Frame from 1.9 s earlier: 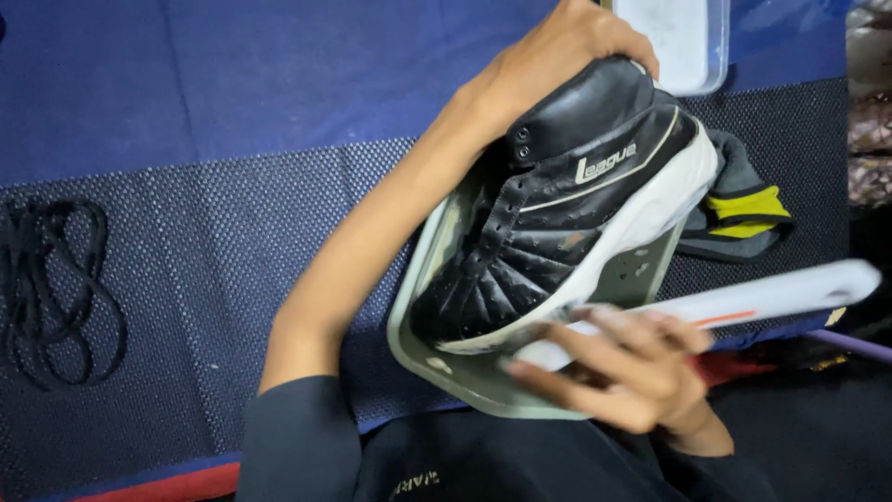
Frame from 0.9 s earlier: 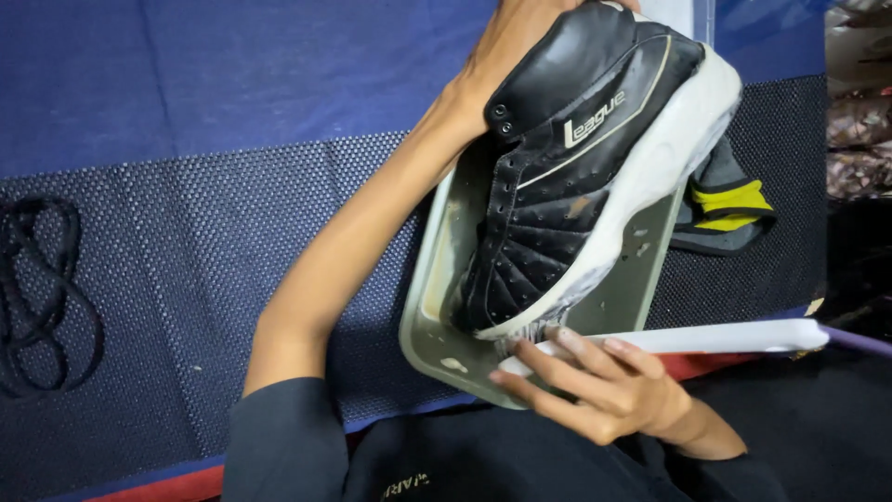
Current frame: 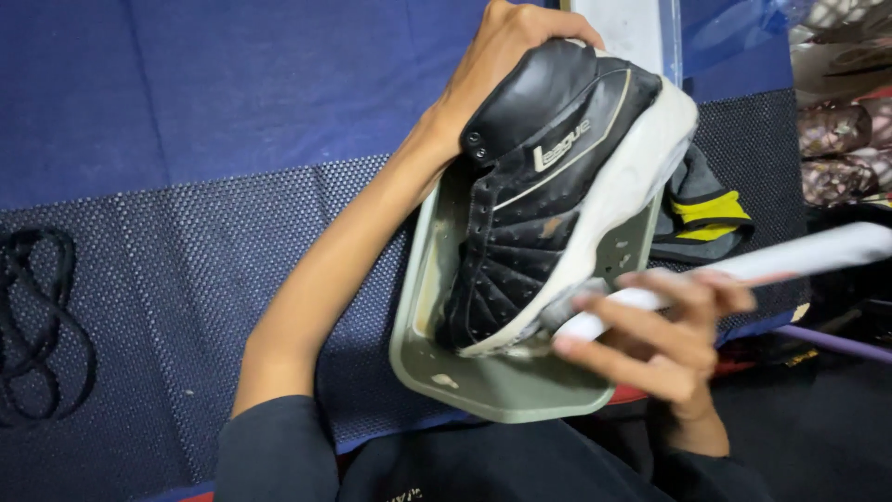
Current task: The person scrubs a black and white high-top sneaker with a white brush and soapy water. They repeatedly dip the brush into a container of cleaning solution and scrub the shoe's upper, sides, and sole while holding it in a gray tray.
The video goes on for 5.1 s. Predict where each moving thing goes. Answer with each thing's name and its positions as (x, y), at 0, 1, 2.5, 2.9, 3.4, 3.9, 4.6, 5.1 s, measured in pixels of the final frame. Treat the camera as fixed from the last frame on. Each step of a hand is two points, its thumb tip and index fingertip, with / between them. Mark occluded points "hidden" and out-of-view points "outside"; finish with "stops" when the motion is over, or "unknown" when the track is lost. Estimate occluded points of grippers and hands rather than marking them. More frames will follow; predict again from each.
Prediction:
black and white high-top sneaker: (560, 195) (531, 209) (539, 223) stops
white long-handled scrub brush: (711, 282) (755, 227) (749, 123) (760, 138) (747, 83) (732, 97) (786, 80) (779, 108)
left hand: (573, 54)/(593, 62) (555, 65)/(594, 79) (551, 81)/(599, 91) (558, 84)/(605, 92) stops
right hand: (571, 325)/(544, 352) (638, 214)/(595, 256) (691, 193)/(710, 149) (695, 165)/(697, 155) (682, 124)/(690, 98) (682, 133)/(688, 113) (693, 159)/(660, 146) (683, 172)/(638, 178)

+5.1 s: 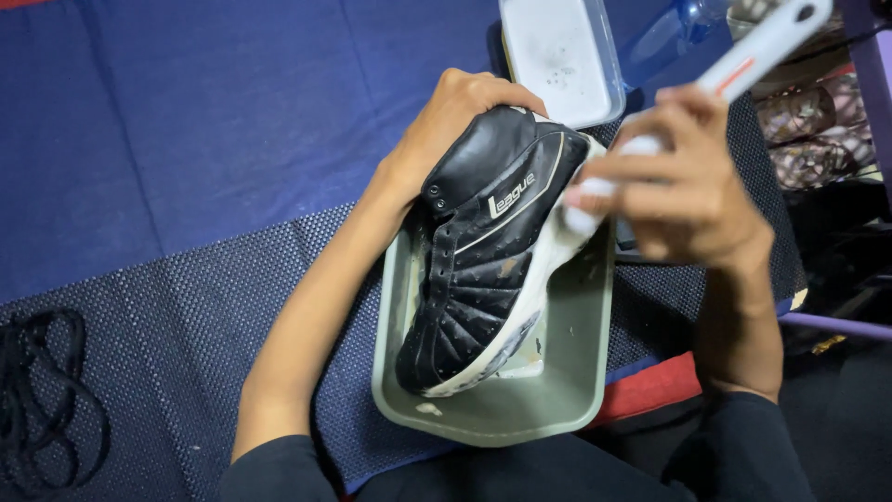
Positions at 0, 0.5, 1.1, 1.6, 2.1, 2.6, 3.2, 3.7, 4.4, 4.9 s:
black and white high-top sneaker: (502, 248) (502, 250) (504, 248) (501, 252) (504, 250) (504, 252) (510, 239) (514, 232) (517, 245) (527, 246)
white long-handled scrub brush: (683, 123) (662, 223) (730, 186) (707, 149) (656, 131) (649, 136) (656, 146) (651, 155) (687, 145) (663, 121)
left hand: (505, 121)/(542, 124) (499, 119)/(541, 125) (500, 120)/(543, 125) (501, 121)/(543, 123) (504, 120)/(545, 122) (528, 119)/(550, 117) (550, 134)/(559, 120) (551, 159)/(559, 125) (562, 159)/(569, 132) (573, 151)/(582, 131)
right hand: (612, 189)/(575, 200) (570, 289)/(565, 296) (600, 241)/(601, 262) (643, 193)/(646, 195) (629, 152)/(633, 123) (629, 143)/(625, 105) (648, 163)/(654, 125) (640, 180)/(653, 133) (652, 174)/(659, 134) (656, 156)/(640, 115)

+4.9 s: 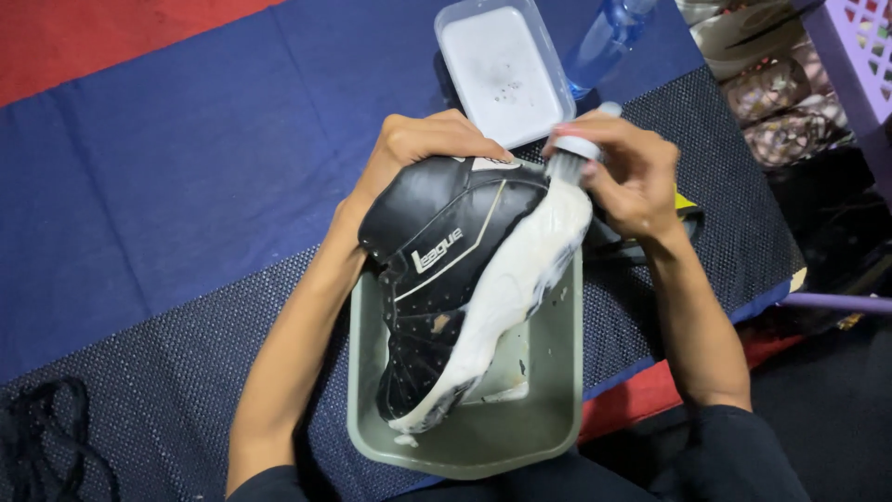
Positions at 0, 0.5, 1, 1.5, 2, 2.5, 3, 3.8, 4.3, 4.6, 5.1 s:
black and white high-top sneaker: (468, 276) (468, 279) (475, 285) (468, 276) (469, 275) (473, 262) (488, 252) (485, 254) (481, 256) (476, 265) (475, 263)
white long-handled scrub brush: (585, 139) (633, 116) (619, 125) (627, 162) (598, 258) (592, 318) (586, 347) (570, 373) (587, 297) (585, 298) (639, 256)
left hand: (500, 180)/(505, 161) (489, 166)/(501, 160) (472, 158)/(497, 153) (466, 153)/(497, 155) (461, 154)/(497, 158) (458, 143)/(485, 145) (474, 138)/(491, 140) (452, 134)/(492, 139) (445, 137)/(488, 144) stops
right hand: (583, 175)/(565, 135) (609, 176)/(582, 174) (569, 190)/(544, 193) (545, 249)/(518, 263) (512, 350)/(496, 349) (498, 403)/(476, 404) (490, 407)/(466, 410) (461, 436)/(432, 430) (504, 372)/(489, 391) (521, 354)/(517, 380) (547, 289)/(527, 308)

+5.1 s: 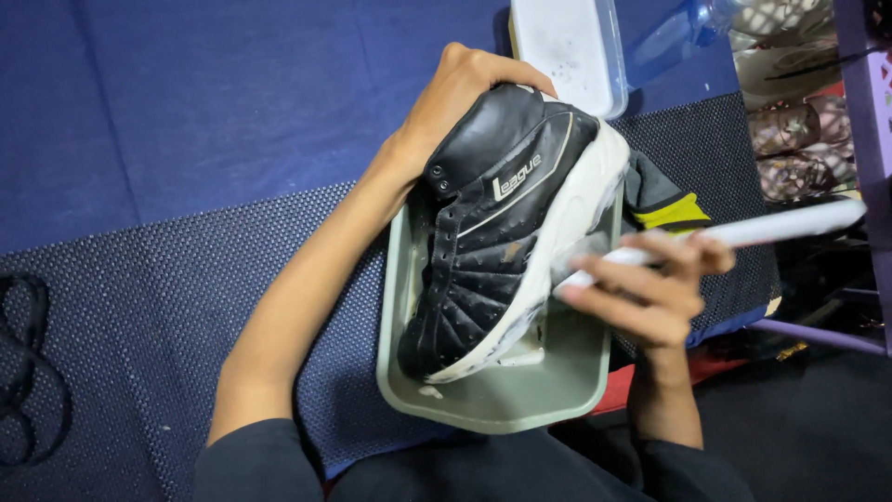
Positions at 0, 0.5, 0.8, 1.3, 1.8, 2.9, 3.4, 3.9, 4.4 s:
white long-handled scrub brush: (697, 244) (710, 209) (728, 161) (695, 120) (661, 114) (711, 108) (714, 131) (676, 224) (653, 281)
right hand: (592, 264)/(567, 280) (609, 238)/(580, 255) (647, 204)/(636, 218) (647, 161)/(648, 144) (632, 141)/(636, 105) (634, 150)/(623, 143) (597, 218)/(570, 221) (565, 313)/(544, 316) (523, 360)/(524, 360)

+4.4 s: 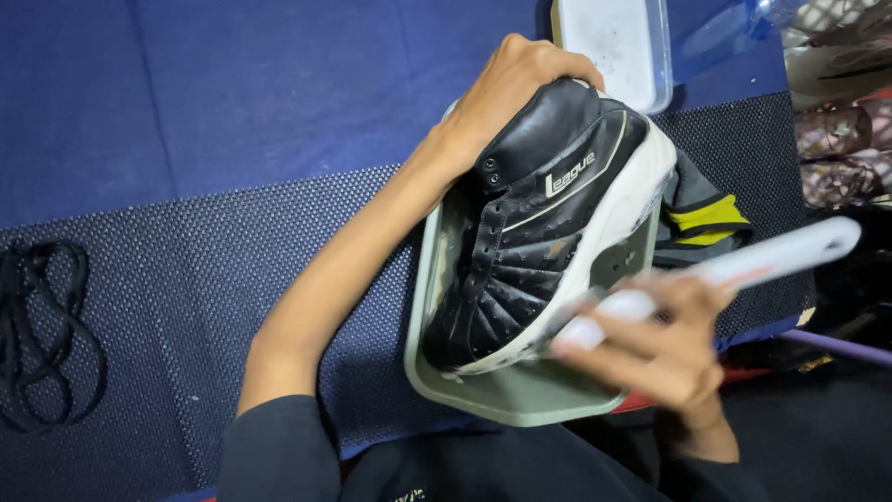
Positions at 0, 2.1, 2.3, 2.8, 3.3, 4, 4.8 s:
black and white high-top sneaker: (544, 223) (536, 179) (556, 188) (582, 247) (526, 238) (522, 236) (518, 245)
white long-handled scrub brush: (700, 283) (752, 273) (753, 258) (756, 249) (738, 275) (726, 332) (696, 271)
left hand: (557, 81)/(599, 98) (480, 8)/(486, 8) (501, 32)/(527, 3) (494, 113)/(515, 108) (457, 99)/(471, 97) (467, 106)/(479, 107) (470, 108)/(476, 109)
right hand: (556, 355)/(557, 355) (649, 314)/(631, 328) (693, 299)/(687, 293) (712, 269)/(777, 236) (706, 313)/(714, 309) (636, 348)/(649, 380) (644, 338)/(651, 329)

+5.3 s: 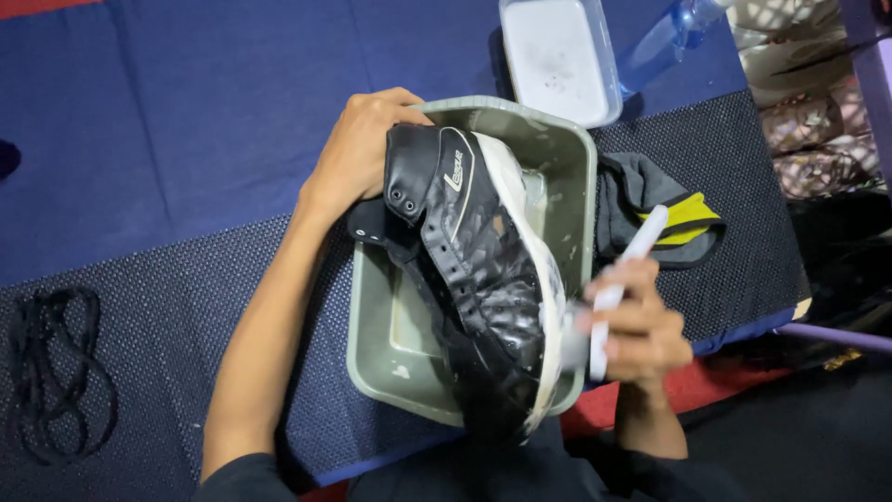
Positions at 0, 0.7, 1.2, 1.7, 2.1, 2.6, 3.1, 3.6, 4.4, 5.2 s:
black and white high-top sneaker: (474, 268) (458, 266) (457, 268) (461, 272) (457, 278) (451, 274) (464, 264) (465, 265) (472, 266) (475, 266)
white long-handled scrub brush: (622, 286) (631, 272) (604, 220) (599, 211) (613, 224) (613, 225) (634, 251) (626, 258) (598, 198) (627, 241)
left hand: (416, 137)/(438, 139) (406, 134)/(432, 136) (407, 135)/(428, 138) (417, 133)/(427, 139) (419, 137)/(426, 142) (417, 132)/(433, 128) (446, 123)/(458, 107) stops
right hand: (604, 360)/(604, 357) (584, 344)/(577, 347) (583, 307)/(561, 294) (579, 301)/(574, 304) (573, 306)/(570, 322) (602, 328)/(571, 317) (589, 339)/(578, 357) (551, 330)/(572, 359) (587, 299)/(580, 276) (586, 336)/(561, 337)

